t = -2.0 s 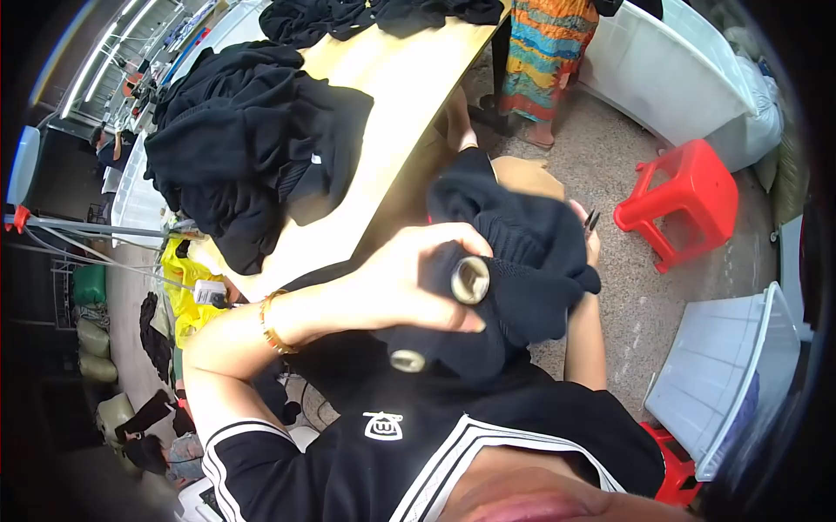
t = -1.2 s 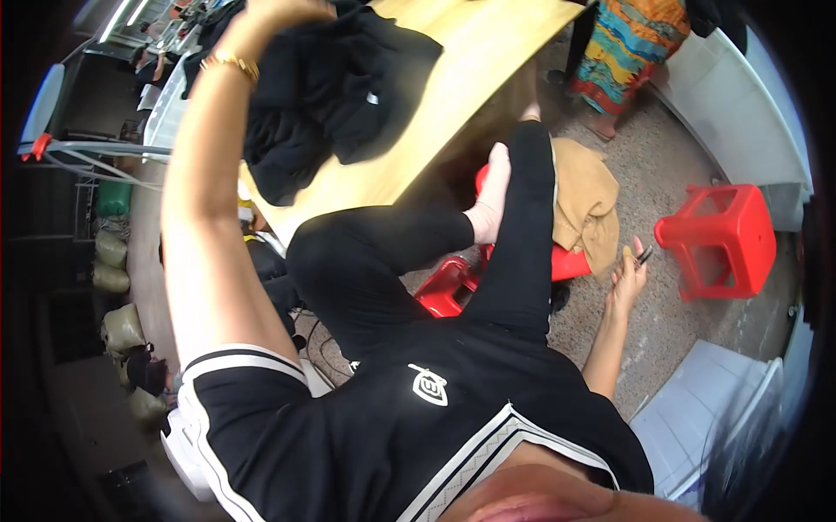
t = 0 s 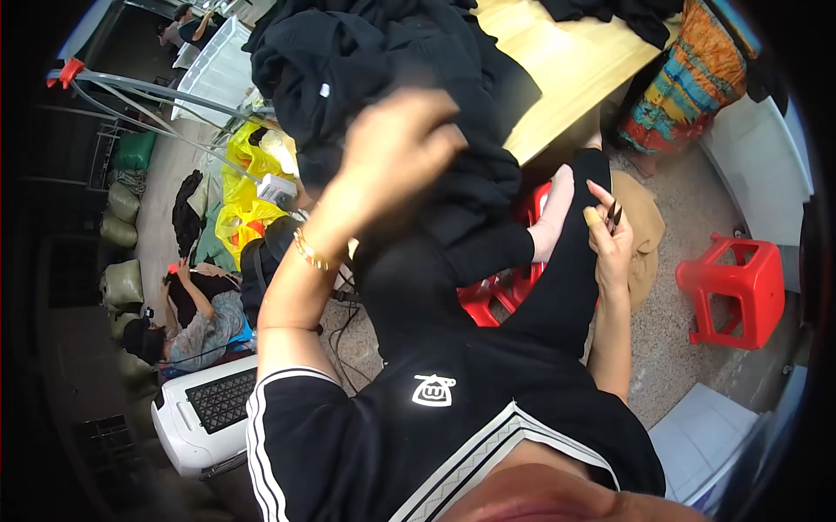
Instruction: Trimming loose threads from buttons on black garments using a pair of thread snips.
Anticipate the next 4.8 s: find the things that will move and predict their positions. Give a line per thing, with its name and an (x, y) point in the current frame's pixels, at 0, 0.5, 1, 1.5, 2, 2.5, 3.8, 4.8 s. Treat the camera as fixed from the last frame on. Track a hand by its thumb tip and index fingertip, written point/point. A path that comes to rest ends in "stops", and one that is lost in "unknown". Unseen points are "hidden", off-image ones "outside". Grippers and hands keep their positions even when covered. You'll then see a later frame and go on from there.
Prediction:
black thread snips: (614, 214) (643, 224) (589, 207) (565, 215) (473, 154) hidden (431, 227) (377, 290)
black buttoned knit cardigan: (425, 144) (400, 109) (396, 178) (416, 160) (341, 166) (365, 185) (414, 208) (428, 204)
left hand: (445, 150)/(440, 117) (222, 42)/(229, 16) (454, 312)/(481, 287) (314, 111)/(291, 104) (138, 261)/(140, 188) (160, 217)/(171, 174) (375, 242)/(369, 201) (342, 229)/(346, 214)
right hand: (588, 212)/(591, 188) (616, 218)/(620, 197) (570, 205)/(555, 183) (540, 220)/(537, 195) (422, 172)/(430, 93) (679, 85)/(636, 45) (421, 250)/(404, 208) (378, 299)/(360, 267)

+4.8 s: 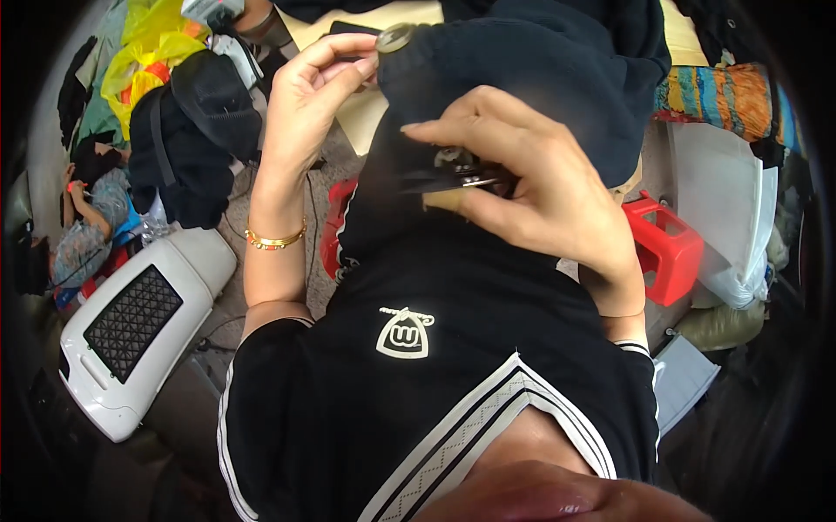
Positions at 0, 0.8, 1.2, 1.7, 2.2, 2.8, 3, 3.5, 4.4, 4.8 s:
black thread snips: (457, 180) (512, 92) (460, 66) (435, 58) (428, 54) (470, 74) (483, 82) (513, 100) (501, 88) (473, 89)
black buttoned knit cardigan: (522, 78) (482, 117) (475, 124) (474, 127) (473, 120) (488, 136) (487, 138) (483, 116) (489, 128) (490, 137)
left hand: (364, 61)/(375, 40) (395, 74)/(390, 69) (384, 65)/(389, 63) (372, 59)/(376, 53) (379, 47)/(382, 46) (367, 78)/(369, 47) (397, 82)/(378, 23) (354, 11)/outside (386, 73)/(392, 66) (392, 54)/(393, 49)
right hand: (452, 192)/(429, 134) (504, 131)/(480, 61) (478, 90)/(451, 37) (459, 72)/(440, 31) (454, 63)/(435, 28) (456, 51)/(442, 7) (474, 46)/(470, 4) (512, 126)/(512, 65) (507, 108)/(509, 60) (487, 110)/(481, 61)

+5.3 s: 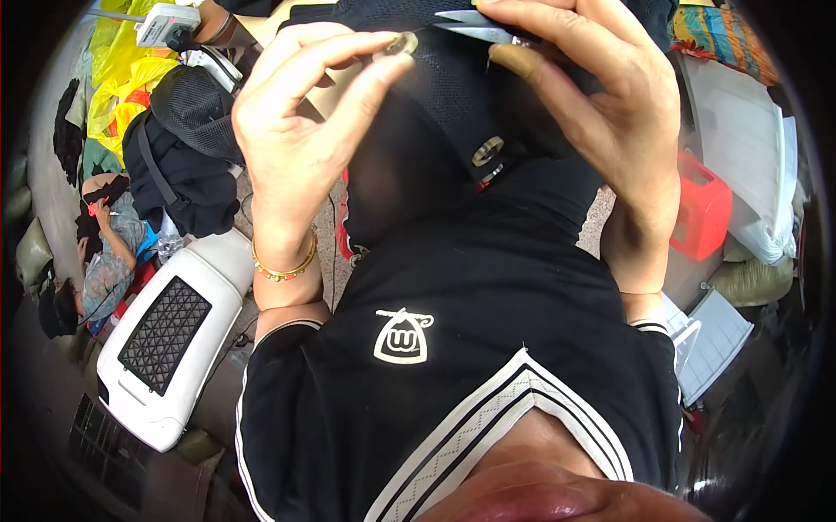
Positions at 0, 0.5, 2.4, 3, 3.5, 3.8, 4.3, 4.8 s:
black thread snips: (486, 29) (457, 44) (516, 77) (517, 28) (500, 52) (457, 64) (436, 61) (427, 56)
black buttoned knit cardigan: (490, 85) (480, 92) (483, 63) (479, 74) (476, 90) (465, 100) (463, 109) (468, 109)
left hand: (398, 70)/(390, 39) (372, 53)/(375, 37) (298, 25)/(292, 9) (350, 68)/(362, 38) (362, 74)/(374, 43) (353, 65)/(367, 48) stops
right hand: (506, 55)/outside (485, 72)/(463, 17) (520, 98)/(512, 52) (519, 52)/outside (507, 79)/(493, 24) (481, 93)/(450, 38) (467, 84)/(443, 35) (464, 77)/(440, 34)

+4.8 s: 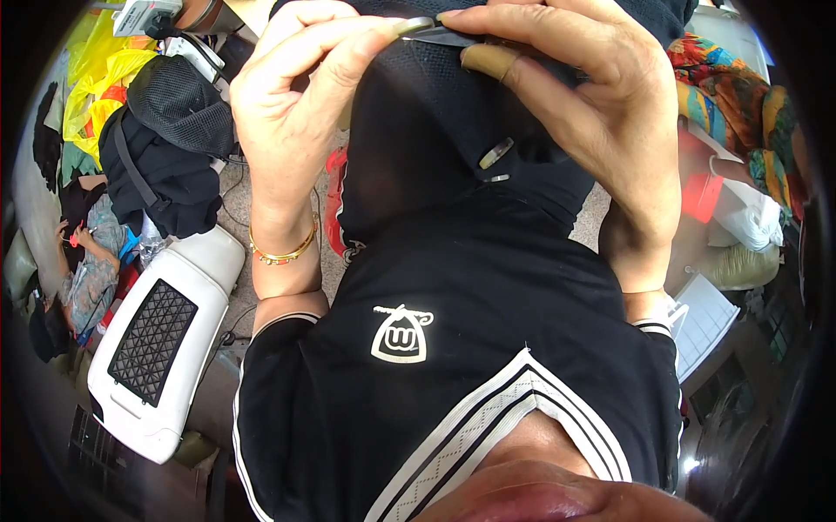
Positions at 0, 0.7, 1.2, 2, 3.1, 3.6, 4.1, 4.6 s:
black thread snips: (455, 38) (562, 67) (510, 78) (486, 63) (492, 57) (475, 60) (467, 60) (567, 46)
left hand: (362, 43)/(370, 28) (311, 9)/outside (390, 90)/(391, 48) (391, 78)/(389, 47) (382, 66)/(383, 53) (371, 64)/(375, 56) (367, 65)/(371, 56) outside
right hand: (494, 65)/(472, 16) (554, 97)/(560, 33) (528, 107)/(520, 38) (504, 87)/(488, 33) (510, 84)/(494, 28) (500, 86)/(476, 28) (495, 84)/(474, 26) (552, 64)/(547, 18)

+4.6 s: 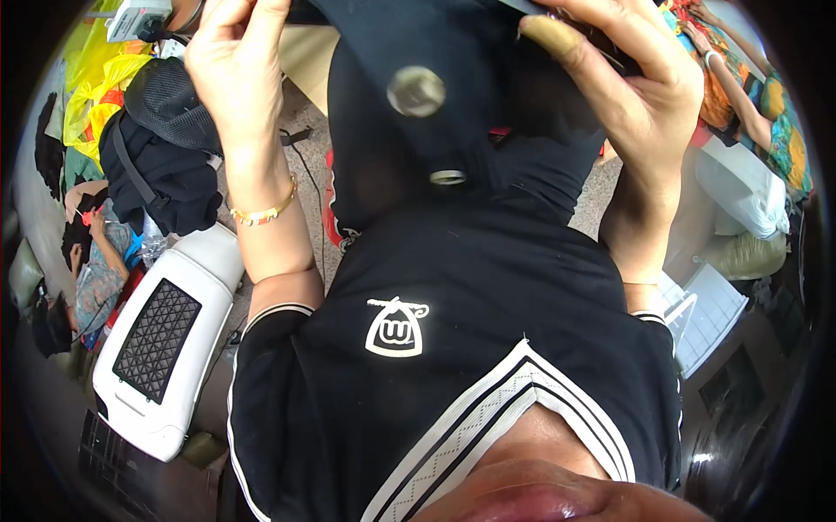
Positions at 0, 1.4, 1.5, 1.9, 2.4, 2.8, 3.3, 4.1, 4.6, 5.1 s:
black thread snips: (542, 10) (500, 60) (496, 77) (461, 82) (458, 88) (453, 86) (442, 83) (451, 83) (449, 84) (460, 46)
black buttoned knit cardigan: (464, 59) (436, 80) (434, 80) (433, 94) (436, 100) (435, 101) (436, 102) (436, 104) (433, 104) (431, 86)
left hand: outside (368, 100)/(370, 71) (371, 93)/(374, 67) (367, 76)/(380, 57) (369, 79)/(380, 57) (373, 82)/(379, 61) (380, 82)/(381, 58) (370, 76)/(378, 57) (355, 77)/(365, 62) (341, 34)/(353, 20)
right hand: (530, 31)/outside (508, 88)/(500, 23) (510, 100)/(494, 40) (482, 114)/(458, 48) (478, 118)/(457, 55) (471, 117)/(452, 53) (473, 111)/(452, 53) (474, 113)/(456, 52) (462, 103)/(441, 45) (476, 67)/(461, 18)

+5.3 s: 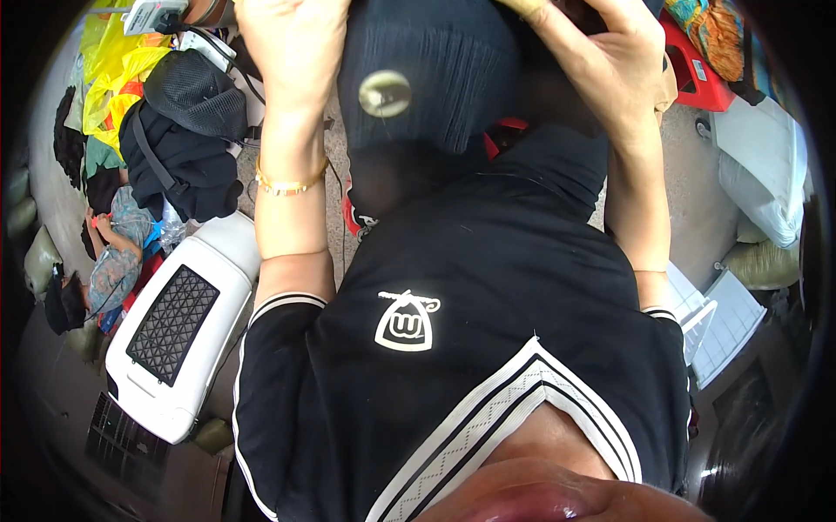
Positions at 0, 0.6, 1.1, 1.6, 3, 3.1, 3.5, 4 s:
black thread snips: (475, 35) (479, 56) (482, 71) (453, 74) (470, 61) (469, 53) (486, 44) (477, 42)
black buttoned knit cardigan: (451, 59) (469, 54) (479, 48) (478, 43) (470, 48) (470, 43) (478, 29) (469, 29)
left hand: outside (278, 45)/(291, 5) (391, 108)/(386, 34) (417, 105)/(393, 22) (370, 50)/(392, 19) (373, 47)/(393, 20) (366, 34)/(384, 18) (374, 36)/(392, 18)
right hand: outside outside (499, 99)/(483, 42) (478, 92)/(446, 51) (490, 95)/(467, 23) (490, 89)/(469, 17) (512, 77)/(487, 20) (501, 73)/(473, 17)

